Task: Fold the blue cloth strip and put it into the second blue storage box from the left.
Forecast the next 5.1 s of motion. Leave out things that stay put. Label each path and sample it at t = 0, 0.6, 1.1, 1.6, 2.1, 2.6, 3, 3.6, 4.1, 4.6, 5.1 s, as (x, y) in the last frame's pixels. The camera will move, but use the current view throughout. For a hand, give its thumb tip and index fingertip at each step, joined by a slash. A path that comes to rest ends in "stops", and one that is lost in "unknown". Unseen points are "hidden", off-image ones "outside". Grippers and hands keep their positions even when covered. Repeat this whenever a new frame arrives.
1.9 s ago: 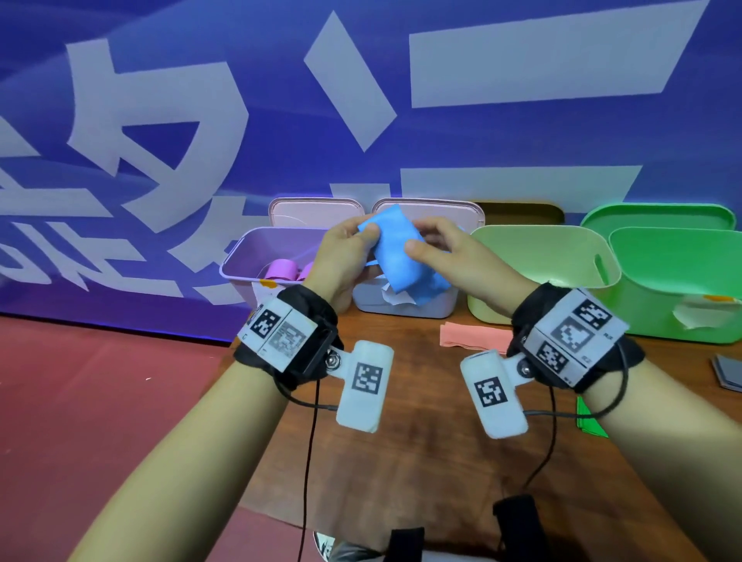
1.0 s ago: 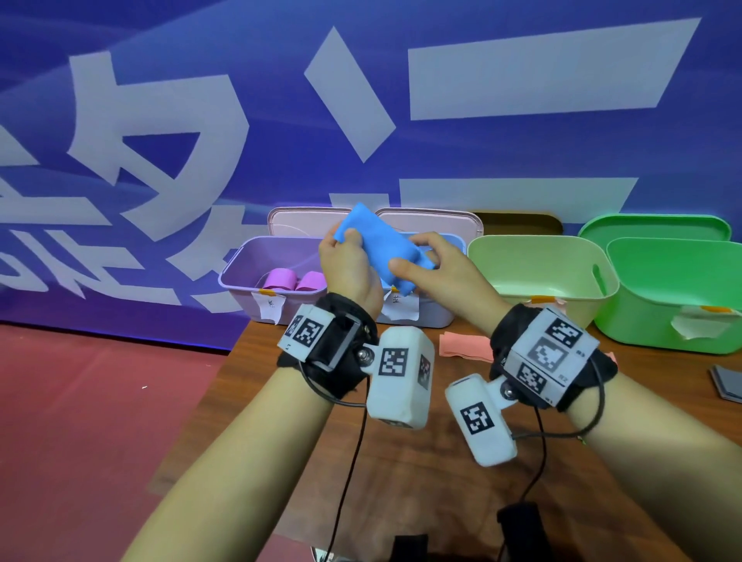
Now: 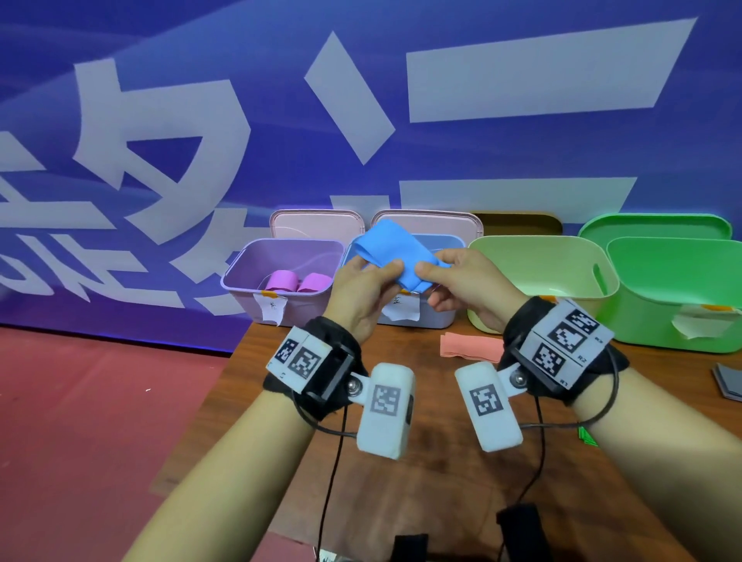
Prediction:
blue cloth strip: (397, 251) (435, 298) (430, 282) (406, 297) (399, 240) (389, 246) (401, 243) (415, 247) (417, 283) (417, 298) (416, 299)
left hand: (399, 264)/(400, 253) (394, 295)/(429, 262) (409, 255)/(405, 260) (403, 277)/(394, 233) (383, 241)/(382, 243) (374, 234)/(382, 230) (387, 236)/(393, 239) (403, 245)/(397, 242) (405, 283)/(395, 281) (402, 302)/(393, 300) (401, 299)/(393, 296)
right hand: (414, 263)/(414, 268) (436, 241)/(411, 269) (428, 261)/(423, 240) (405, 263)/(400, 261) (410, 215)/(412, 206) (401, 241)/(398, 239) (414, 243)/(416, 232) (431, 250)/(433, 241) (434, 284)/(438, 274) (434, 296)/(437, 287) (435, 301)/(440, 307)

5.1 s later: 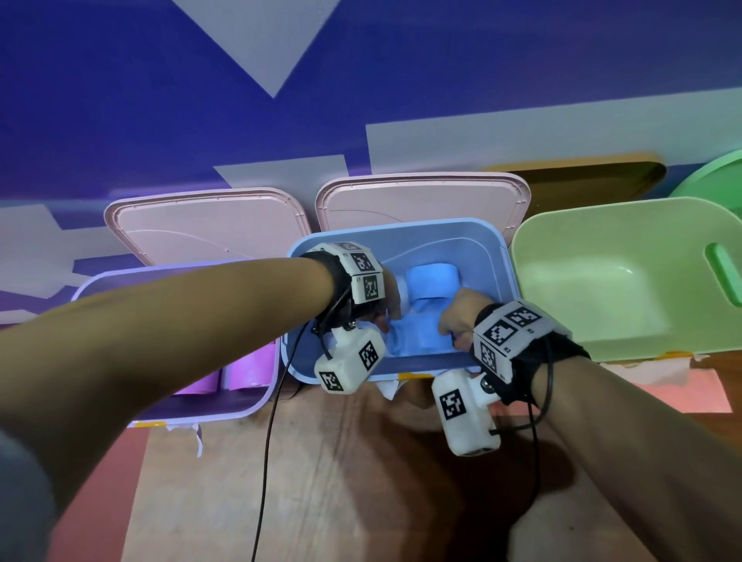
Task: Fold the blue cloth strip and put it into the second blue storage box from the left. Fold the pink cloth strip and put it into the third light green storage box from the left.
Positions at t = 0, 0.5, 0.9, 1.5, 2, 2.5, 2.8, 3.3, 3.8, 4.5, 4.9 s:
pink cloth strip: (690, 392) (690, 392) (690, 392) (690, 392) (690, 392) (633, 403) (652, 414) (631, 425) (670, 434) outside (729, 432)
left hand: (390, 322)/(382, 334) (396, 293)/(388, 308) (395, 305)/(391, 314) (485, 430)/(478, 416) (491, 394)/(457, 373) (503, 397)/(505, 396) (523, 418)/(533, 428) (597, 416)/(614, 433) (594, 386)/(607, 398) (654, 321)/(674, 346) outside/(713, 359)
right hand: (451, 329)/(458, 335) (460, 309)/(457, 310) (492, 309)/(481, 309) (544, 394)/(538, 396) (550, 403)/(532, 363) (552, 407)/(531, 359) (544, 407)/(540, 397) (626, 418)/(632, 418) (666, 424)/(648, 398) outside/(734, 410) outside/(739, 370)

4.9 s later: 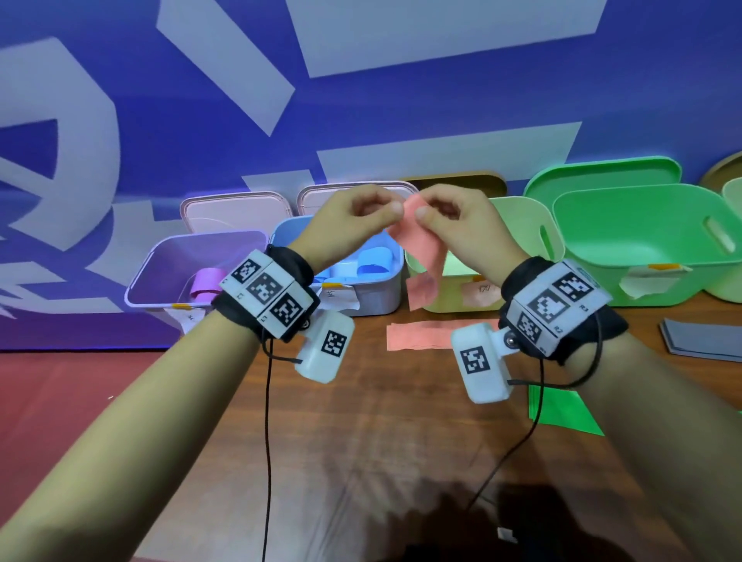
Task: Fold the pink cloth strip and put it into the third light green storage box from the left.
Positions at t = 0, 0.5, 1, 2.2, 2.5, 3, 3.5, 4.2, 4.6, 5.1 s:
pink cloth strip: (422, 246) (416, 250) (381, 220) (418, 238) (403, 242) (389, 234) (391, 230) (398, 231) (411, 238) (399, 240)
left hand: (403, 208)/(405, 209) (391, 210)/(397, 202) (367, 173)/(373, 164) (398, 198)/(397, 183) (382, 182)/(385, 179) (358, 177)/(362, 177) (354, 182)/(350, 181) (355, 185)/(362, 190) (390, 201)/(383, 188) (368, 203)/(375, 204)
right hand: (416, 211)/(405, 206) (413, 214)/(418, 190) (403, 214)/(401, 215) (404, 177)/(411, 195) (404, 179)/(416, 175) (385, 206)/(391, 177) (402, 200)/(401, 180) (388, 190)/(399, 203) (389, 175)/(399, 195) (388, 199)/(402, 193)

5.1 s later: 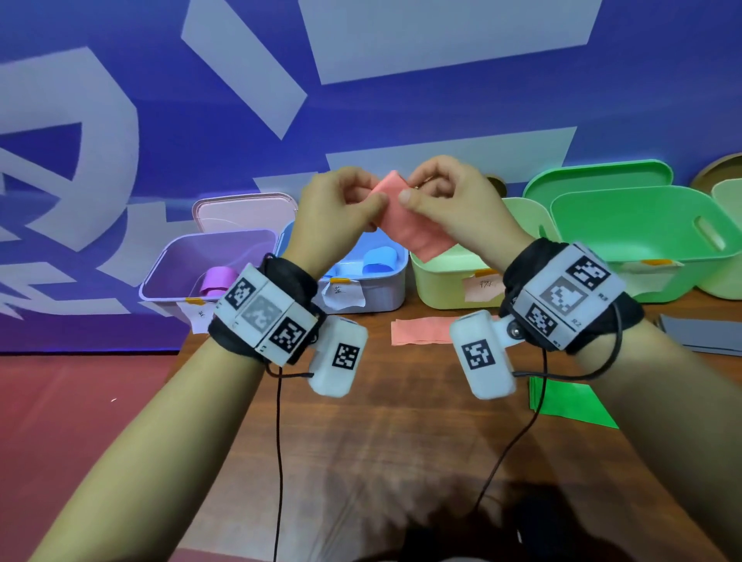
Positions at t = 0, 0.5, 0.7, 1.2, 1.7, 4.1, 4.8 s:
pink cloth strip: (410, 218) (389, 206) (394, 207) (381, 199) (416, 210) (451, 260) (451, 261)
left hand: (378, 196)/(385, 195) (358, 184)/(373, 194) (365, 177)/(375, 192) (375, 181)/(369, 192) (409, 200)/(414, 207) (439, 244)/(436, 254) (437, 276)/(440, 280)
right hand: (396, 192)/(409, 185) (395, 190)/(394, 192) (400, 195)/(408, 198) (413, 196)/(410, 209) (437, 201)/(436, 199) (461, 253)/(465, 252) (488, 272)/(477, 274)

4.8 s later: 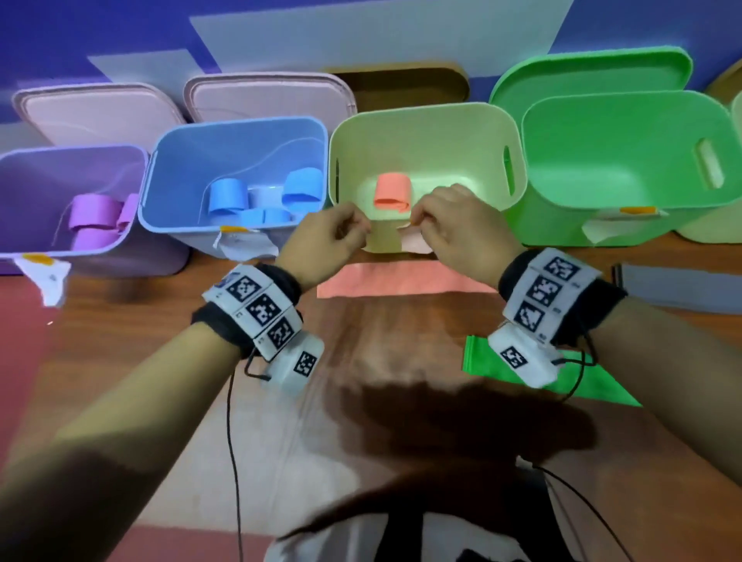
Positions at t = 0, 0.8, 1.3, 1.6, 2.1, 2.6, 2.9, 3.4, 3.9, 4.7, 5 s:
pink cloth strip: (412, 278) (412, 278) (424, 279) (451, 286) (447, 270) (478, 203) (414, 201) (351, 77) (460, 167) outside (469, 4)
left hand: (360, 228)/(365, 232) (326, 278)/(325, 281) (376, 282)/(378, 281) (399, 291)/(404, 282) (327, 300)/(329, 300) (297, 296)/(303, 298) (313, 181)/(319, 188) (337, 76)/(342, 125) outside/(495, 147) outside outside
right hand: (426, 223)/(413, 223) (478, 284)/(472, 257) (423, 281)/(419, 281) (401, 274)/(409, 282) (453, 231)/(451, 228) (529, 70)/(510, 66) outside/(383, 1) unknown

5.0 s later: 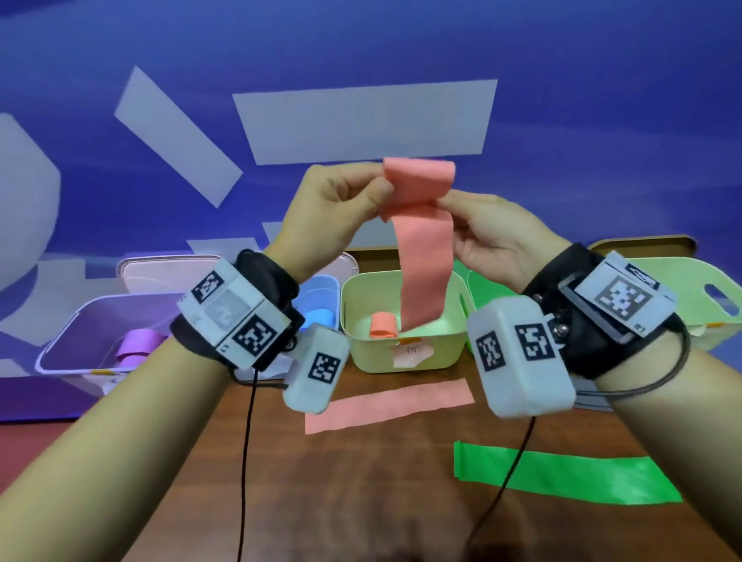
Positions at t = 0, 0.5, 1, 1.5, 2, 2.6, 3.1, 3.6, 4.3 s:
pink cloth strip: (421, 235) (387, 233) (323, 176) (294, 177) (284, 182) (307, 189) (329, 211) (332, 208) (357, 236)
left hand: (391, 179)/(415, 184) (352, 218)/(368, 191) (271, 129)/(310, 157) (251, 142)/(283, 152) (252, 152)/(270, 148) (297, 169)/(324, 190) (305, 222)/(334, 211) (304, 197)/(311, 166) (343, 211)/(351, 214)
right hand: (423, 193)/(407, 196) (370, 160)/(357, 172) (323, 114)/(310, 111) (285, 105)/(277, 123) (273, 157)/(259, 112) (293, 142)/(291, 122) (327, 207)/(319, 184) (346, 192)/(349, 176) (378, 235)/(378, 235)

